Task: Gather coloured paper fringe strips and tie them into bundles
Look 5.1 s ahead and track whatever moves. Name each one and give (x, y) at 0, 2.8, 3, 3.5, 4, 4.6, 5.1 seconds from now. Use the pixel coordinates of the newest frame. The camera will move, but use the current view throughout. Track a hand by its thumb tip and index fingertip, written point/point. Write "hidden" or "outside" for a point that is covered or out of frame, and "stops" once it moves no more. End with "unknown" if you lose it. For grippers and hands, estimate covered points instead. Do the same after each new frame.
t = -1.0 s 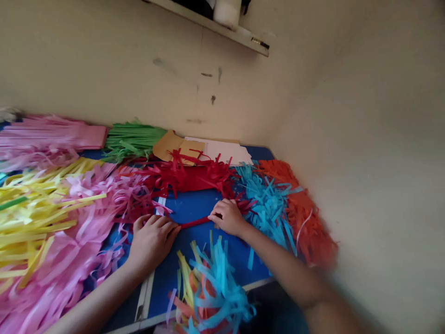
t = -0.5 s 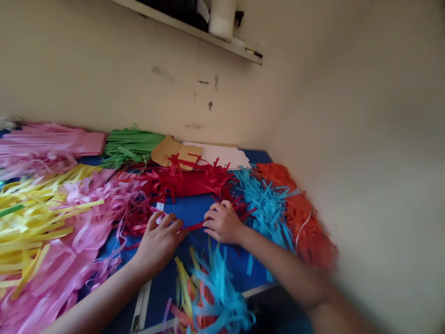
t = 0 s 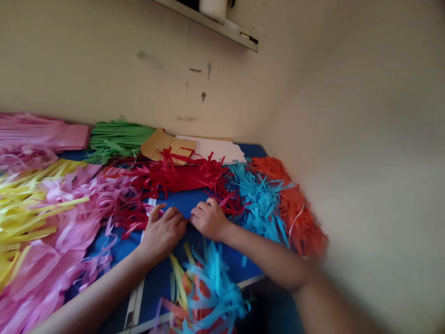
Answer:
bunch of red paper strips: (186, 221) outside outside outside outside outside outside
left hand: (185, 220)/(184, 224) outside/(78, 315) (97, 322)/(109, 298) (185, 309)/(185, 303) (187, 316)/(188, 315) (188, 329)/(191, 329) (188, 328)/(190, 329)
right hand: (192, 220)/(194, 220) (156, 222)/(155, 217) (176, 223)/(171, 221) (193, 304)/(198, 284) (192, 307)/(195, 298) (195, 315)/(188, 317) (196, 315)/(191, 311)

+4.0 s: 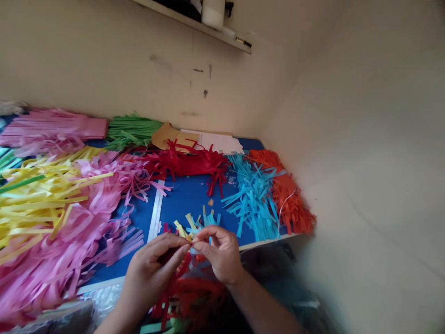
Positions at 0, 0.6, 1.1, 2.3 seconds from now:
bunch of red paper strips: (178, 266) (177, 257) (177, 257) (183, 253)
left hand: (190, 246)/(190, 248) (190, 254)/(193, 255) (191, 254)/(192, 256) (195, 256)/(196, 256)
right hand: (193, 244)/(196, 239) (196, 247)/(190, 246) (196, 249)/(193, 244) (200, 248)/(199, 254)

